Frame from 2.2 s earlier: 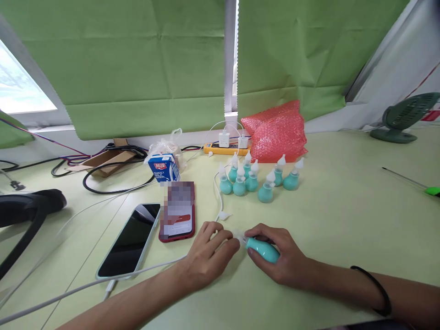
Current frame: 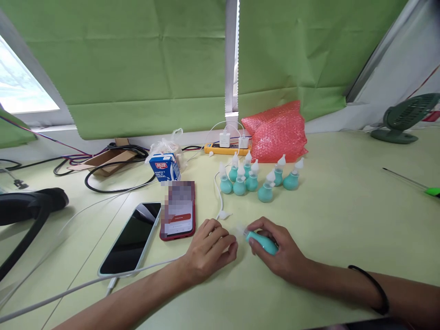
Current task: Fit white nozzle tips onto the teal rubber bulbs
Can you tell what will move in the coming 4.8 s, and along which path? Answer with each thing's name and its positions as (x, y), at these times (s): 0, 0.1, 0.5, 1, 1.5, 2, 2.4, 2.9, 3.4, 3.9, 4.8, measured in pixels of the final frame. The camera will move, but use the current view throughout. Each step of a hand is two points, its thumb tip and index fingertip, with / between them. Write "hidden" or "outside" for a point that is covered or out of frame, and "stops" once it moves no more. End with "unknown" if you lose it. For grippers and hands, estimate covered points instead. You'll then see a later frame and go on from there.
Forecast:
teal rubber bulb: (263, 243) (265, 234) (262, 239) (260, 252) (256, 272) (261, 265) (261, 233) (249, 216) stops
teal rubber bulb: (265, 193) (265, 193) (265, 193) (265, 193) (265, 193) (265, 193) (265, 193) (265, 193) (265, 193) (265, 195) (259, 238)
clear plastic nozzle: (241, 231) (246, 219) (240, 228) (238, 249) (235, 274) (239, 273) (246, 278) (237, 243) (239, 243) (239, 241) (239, 236)
clear plastic nozzle: (270, 181) (270, 181) (270, 181) (270, 181) (270, 181) (270, 181) (270, 181) (270, 181) (270, 181) (270, 180) (262, 226)
white nozzle tip: (272, 174) (272, 174) (272, 174) (272, 174) (272, 174) (272, 174) (272, 174) (272, 174) (272, 174) (269, 188) (262, 220)
left hand: (233, 240)/(235, 242) (232, 238)/(234, 239) (226, 228)/(231, 225) (240, 254)/(240, 238) (250, 281)/(232, 271) (252, 285)/(236, 278) (257, 292)/(242, 275) (240, 249)/(234, 243) (238, 247)/(241, 236) (236, 249)/(243, 241) (241, 254)/(243, 238)
right hand: (251, 238)/(252, 233) (253, 230)/(254, 226) (250, 240)/(249, 229) (249, 259)/(243, 244) (250, 280)/(241, 268) (257, 291)/(252, 274) (255, 245)/(247, 238) (252, 217)/(247, 205) (253, 217)/(251, 200) (264, 193)/(262, 178) (262, 239)/(265, 239)

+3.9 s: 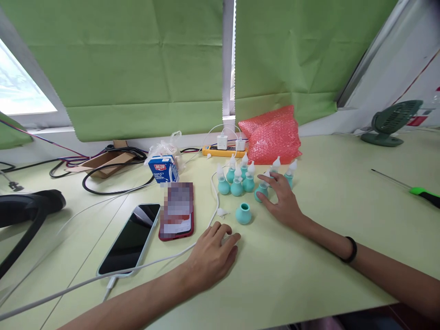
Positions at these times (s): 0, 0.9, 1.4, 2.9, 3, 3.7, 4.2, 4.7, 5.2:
teal rubber bulb: (261, 193) (255, 232) (248, 257) (257, 238) (257, 239) (257, 244) (257, 243) (256, 246) (260, 244)
clear plastic nozzle: (233, 233) (227, 218) stops
clear plastic nozzle: (265, 180) (258, 222) (233, 266) (238, 234) stops
white nozzle tip: (264, 187) (258, 217) (225, 274) hidden hidden (232, 232) stops
left hand: (234, 246)/(240, 239) (239, 249)/(240, 235) (242, 268)/(233, 268) (234, 242)/(240, 226) (234, 240)/(243, 228) (232, 244)/(237, 242) (233, 241)/(238, 241) (229, 243)/(234, 241) (232, 244)/(231, 242)
right hand: (260, 192)/(259, 178) (259, 235)/(261, 234) (246, 266)/(237, 257) (243, 243)/(239, 231) (244, 243)/(239, 235) (246, 245)/(238, 233) (247, 244)/(241, 231) stops

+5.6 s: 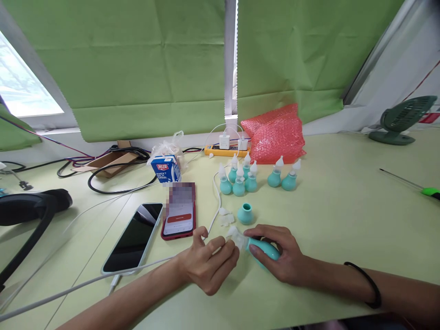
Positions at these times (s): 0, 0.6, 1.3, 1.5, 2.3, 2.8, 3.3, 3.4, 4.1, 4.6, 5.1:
teal rubber bulb: (246, 214) (246, 214) (246, 214) (246, 214) (246, 214) (246, 214) (246, 214) (246, 214) (251, 223) (250, 210) (254, 222)
teal rubber bulb: (265, 249) (265, 239) (255, 259) (253, 263) (277, 219) (262, 206) (260, 206) (259, 206) (260, 212) (259, 204) (261, 206)
clear plastic nozzle: (242, 241) (243, 230) (236, 261) (239, 266) (243, 256) (234, 234) (235, 229) (235, 229) hidden hidden hidden
left hand: (232, 253)/(231, 253) (230, 233)/(227, 239) (247, 263)/(235, 266) (251, 270)/(237, 272) (247, 260)/(240, 253) (224, 238)/(234, 229) (227, 239)/(237, 238) (228, 239)/(237, 238) (256, 241)/(251, 214) (238, 215)/(236, 199) (243, 220)/(243, 207)
right hand: (252, 249)/(246, 237) (250, 246)/(247, 228) (250, 266)/(235, 247) (254, 263)/(249, 261) (271, 226)/(266, 218) (260, 204)/(256, 199) (256, 206)/(255, 192) (255, 209)/(254, 194) (248, 221)/(248, 206) (247, 210)/(250, 199) (249, 214)/(252, 202)

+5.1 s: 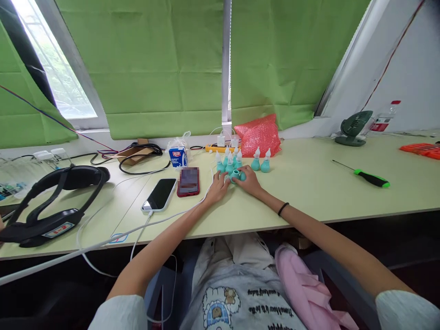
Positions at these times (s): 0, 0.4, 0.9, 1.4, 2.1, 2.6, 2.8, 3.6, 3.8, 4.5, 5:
right hand: (233, 178)/(235, 172) (234, 178)/(237, 171) (234, 178)/(239, 169) (238, 173)/(241, 165) (240, 164)/(239, 164) (237, 165)/(233, 163) (238, 165)/(237, 159) (230, 180)/(229, 175) stops

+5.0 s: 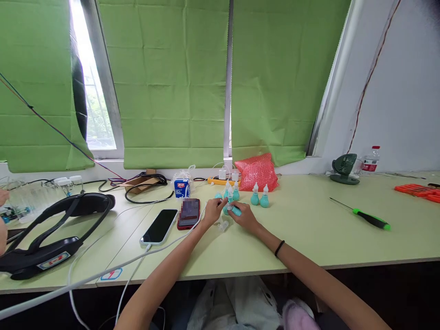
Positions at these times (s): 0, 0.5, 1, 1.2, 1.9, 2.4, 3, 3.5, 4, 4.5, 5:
left hand: (227, 202)/(224, 201) (222, 205)/(220, 202) (227, 208)/(229, 201) (230, 210)/(234, 205) (229, 208)/(230, 209) (230, 209)/(230, 204) (232, 211)/(230, 207) (228, 215)/(227, 211) (229, 207)/(225, 208) (233, 208)/(230, 210) (231, 205)/(232, 204)

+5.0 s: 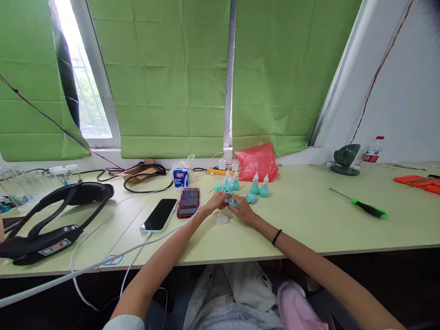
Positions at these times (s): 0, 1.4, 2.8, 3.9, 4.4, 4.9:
teal rubber bulb: hidden (226, 194) (234, 198) stops
left hand: (230, 195)/(231, 194) (229, 201)/(230, 194) (228, 187)/(226, 191) (222, 191)/(223, 186) (225, 193)/(229, 194) (227, 194)/(225, 194)
right hand: (229, 203)/(229, 205) (228, 195)/(226, 187) (230, 198)/(227, 196) (232, 197)/(228, 190) (231, 196)/(229, 185) (231, 198)/(227, 190)

